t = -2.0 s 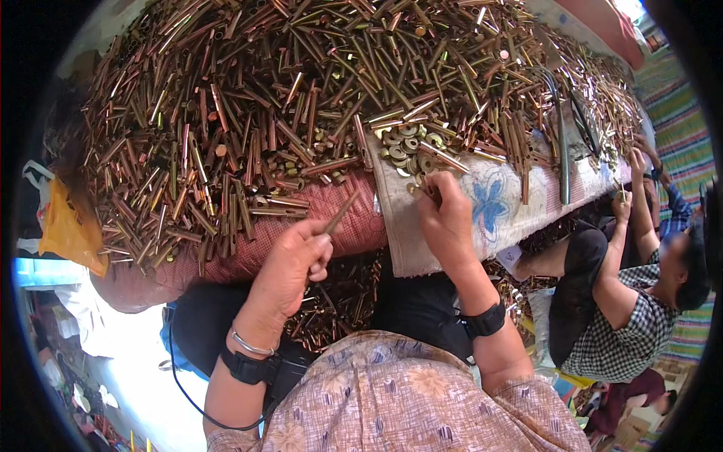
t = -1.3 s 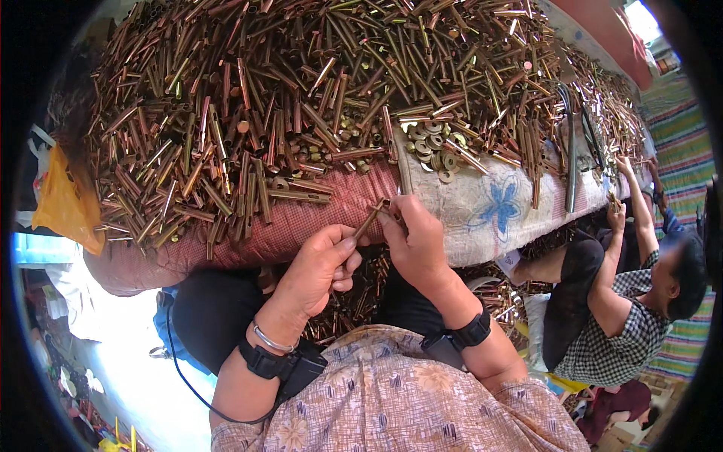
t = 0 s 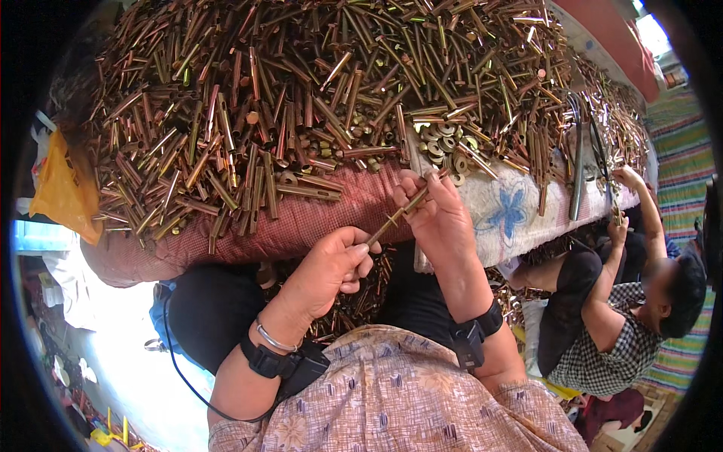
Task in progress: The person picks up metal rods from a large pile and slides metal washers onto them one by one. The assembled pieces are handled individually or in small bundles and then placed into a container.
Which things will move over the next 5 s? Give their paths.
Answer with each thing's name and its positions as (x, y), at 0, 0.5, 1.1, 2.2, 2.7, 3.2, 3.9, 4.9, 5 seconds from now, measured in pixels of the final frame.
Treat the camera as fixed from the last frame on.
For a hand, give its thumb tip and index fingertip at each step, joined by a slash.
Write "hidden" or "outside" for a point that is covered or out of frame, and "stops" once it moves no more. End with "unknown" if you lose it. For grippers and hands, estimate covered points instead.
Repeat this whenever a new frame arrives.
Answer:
brass-coloured bolt: (381, 231) (380, 230) (361, 218) (368, 221) (378, 191) (376, 188) (375, 197) (383, 183) (391, 160)
flat metal washer: (392, 220) (395, 221) hidden (360, 233) (372, 200) (370, 194) (372, 199) (379, 185) (386, 161)
copper-coloured metal sleeve: (424, 192) (417, 196) (372, 203) (389, 193) (399, 163) hidden hidden hidden (468, 128)
left hand: (366, 248)/(376, 249) (370, 245)/(377, 245) (358, 228)/(364, 238) (344, 209)/(365, 217) (332, 213)/(350, 218) (344, 217)/(357, 221) (348, 220)/(358, 221) stops
right hand: (437, 176)/(431, 175) (425, 179)/(417, 179) (390, 177)/(397, 168) (399, 168)/(395, 168) (388, 167)/(391, 163) (389, 124)/(390, 121) (374, 144)/(377, 147) (381, 119)/(382, 121) (396, 95)/(397, 100)

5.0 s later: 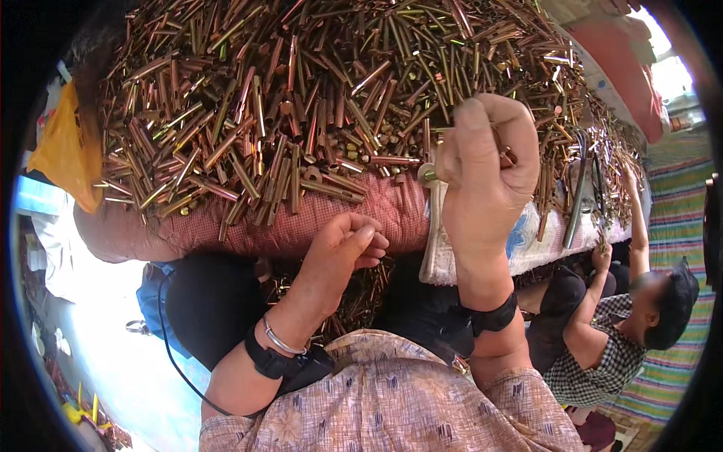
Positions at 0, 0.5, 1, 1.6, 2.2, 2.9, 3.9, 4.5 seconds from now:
brass-coloured bolt: (433, 175) (409, 204) (408, 206) (413, 174) hidden hidden (345, 333) hidden
flat metal washer: (428, 175) (405, 208) (403, 209) (411, 175) hidden hidden hidden hidden
copper-coloured metal sleeve: (505, 158) (442, 173) hidden hidden (423, 185) (431, 209) (358, 334) hidden
left hand: (369, 227)/(375, 228) (368, 226)/(372, 225) (371, 226)/(375, 227) (367, 227)/(373, 227) (367, 228)/(372, 222) (385, 252)/(385, 256) (338, 339)/(338, 330) (327, 344)/(325, 336)
right hand: (448, 117)/(446, 121) (411, 148)/(413, 158) (423, 149)/(423, 152) (450, 99)/(442, 109) (393, 168)/(391, 174) (406, 198)/(398, 201) (367, 343)/(371, 333) (339, 352)/(334, 340)

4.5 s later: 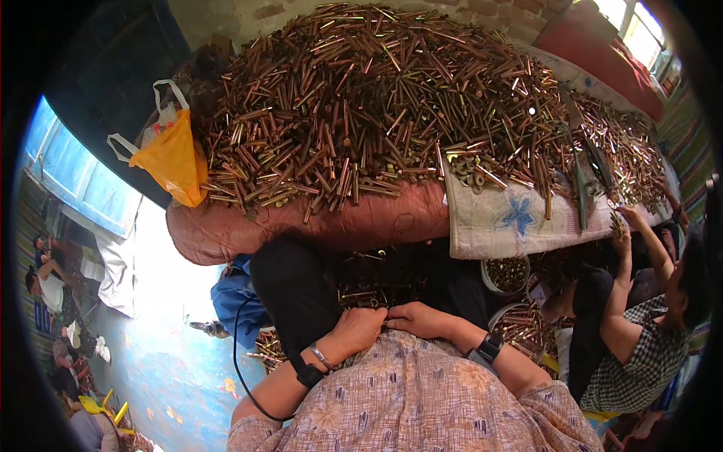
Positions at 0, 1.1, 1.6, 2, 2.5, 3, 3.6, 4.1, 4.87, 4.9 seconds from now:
brass-coloured bolt: hidden (385, 294) (386, 295) (404, 282) (429, 254) (313, 221) hidden hidden hidden hidden
copper-coloured metal sleeve: hidden (391, 281) (392, 286) (413, 272) (435, 243) (315, 207) (195, 225) hidden hidden hidden
left hand: (378, 324)/(378, 319) (390, 306)/(392, 304) (386, 306)/(392, 304) (398, 291)/(401, 295) (428, 265)/(430, 269) (313, 233)/(323, 229) (197, 233)/(193, 234) (197, 205)/(192, 205) (300, 199)/(301, 189) (304, 199)/(305, 190)
right hand: (388, 326)/(385, 321) (390, 281)/(389, 276) (393, 280)/(392, 277) (410, 270)/(408, 274) (450, 258)/(444, 256) (448, 193)/(449, 188) (458, 193)/(459, 191) (462, 195)/(465, 193) (455, 196)/(457, 193) (455, 196)/(457, 193)

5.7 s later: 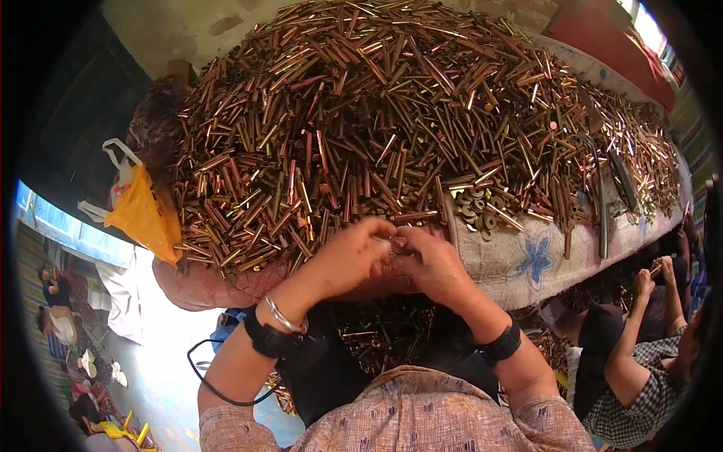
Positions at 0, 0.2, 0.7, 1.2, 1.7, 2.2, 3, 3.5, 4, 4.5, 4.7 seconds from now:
brass-coloured metal sleeve: (396, 242) (440, 222) (454, 230) (462, 234) (455, 230) (495, 232) (491, 240) (490, 234) (474, 245) (487, 238) (479, 233)
brass-coloured bolt: hidden hidden hidden (399, 181) (403, 240) (414, 240) (437, 256) (439, 257) (440, 256) (444, 256) (447, 262)
flat metal washer: hidden hidden hidden hidden hidden hidden hidden (472, 226) (450, 240) (459, 244) (458, 246)
left hand: (385, 241)/(386, 231) (371, 201)/(372, 187) (402, 188)/(392, 181) (385, 187)/(380, 187) (406, 241)/(402, 239) (417, 241)/(416, 236) (433, 268)/(439, 270) (435, 270)/(440, 272) (434, 267)/(440, 271) (433, 270)/(439, 276) (434, 276)/(441, 280)
right hand: (403, 259)/(401, 230) (437, 236)/(439, 222) (450, 235)/(455, 223) (461, 228)/(459, 224) (453, 235)/(452, 230) (491, 232)/(499, 220) (486, 236)/(492, 233) (478, 233)/(482, 230) (458, 250)/(464, 245) (487, 231)/(484, 224) (491, 222)/(485, 217)

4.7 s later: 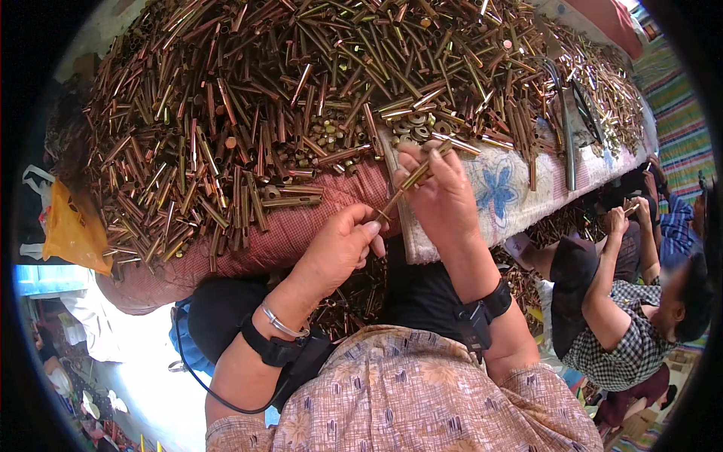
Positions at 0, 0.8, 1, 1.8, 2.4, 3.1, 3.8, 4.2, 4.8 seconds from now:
brass-coloured metal sleeve: (425, 166) (368, 195) (340, 190) (356, 210) (359, 219) (358, 244) (339, 284) (329, 294) (336, 292)
brass-coloured bolt: (390, 206) (361, 208) (337, 203) (350, 218) (352, 226) (349, 250) (332, 288) (322, 298) (328, 298)
small hex nut: hidden hidden hidden (370, 194) (372, 205) (374, 232) (353, 275) (342, 285) (348, 283)
left hand: (376, 224)/(386, 228) (363, 208)/(370, 219) (336, 208)/(341, 212) (344, 226)/(350, 232) (345, 230)/(351, 242) (343, 253)/(347, 264) (328, 296)/(327, 294) (318, 306)/(319, 303) (324, 307)/(322, 298)
right hand: (439, 153)/(431, 147) (378, 188)/(374, 193) (364, 177)/(366, 167) (379, 195)/(373, 183) (377, 206)/(373, 197) (378, 232)/(377, 227) (353, 266)/(355, 266) (341, 281)/(343, 278) (342, 271)/(348, 276)

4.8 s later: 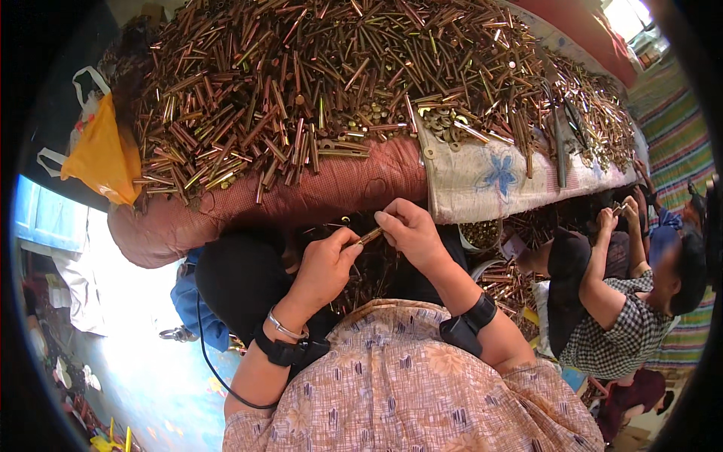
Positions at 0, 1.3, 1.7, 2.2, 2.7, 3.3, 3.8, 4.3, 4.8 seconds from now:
copper-coloured metal sleeve: (410, 115) (410, 115) (408, 111) (417, 102) (404, 110) (426, 160) (420, 165) hidden hidden
brass-coloured bolt: hidden hidden hidden (364, 204) (373, 192) (385, 178) (393, 180) (389, 186) (386, 180)
flat metal washer: hidden hidden hidden hidden hidden hidden (405, 165) (401, 172) (391, 173)
left hand: (359, 247)/(356, 242) (361, 244)/(356, 239) (354, 242)/(348, 231) (374, 207)/(369, 200) (373, 188)/(379, 191) (381, 191)/(387, 196) stops
right hand: (379, 216)/(381, 224) (386, 203)/(391, 209) (413, 125)/(419, 113) (415, 112)/(418, 99) (398, 114)/(403, 113) (429, 162)/(431, 151) (408, 169)/(416, 168) (412, 178)/(414, 169) (419, 145)/(421, 140)

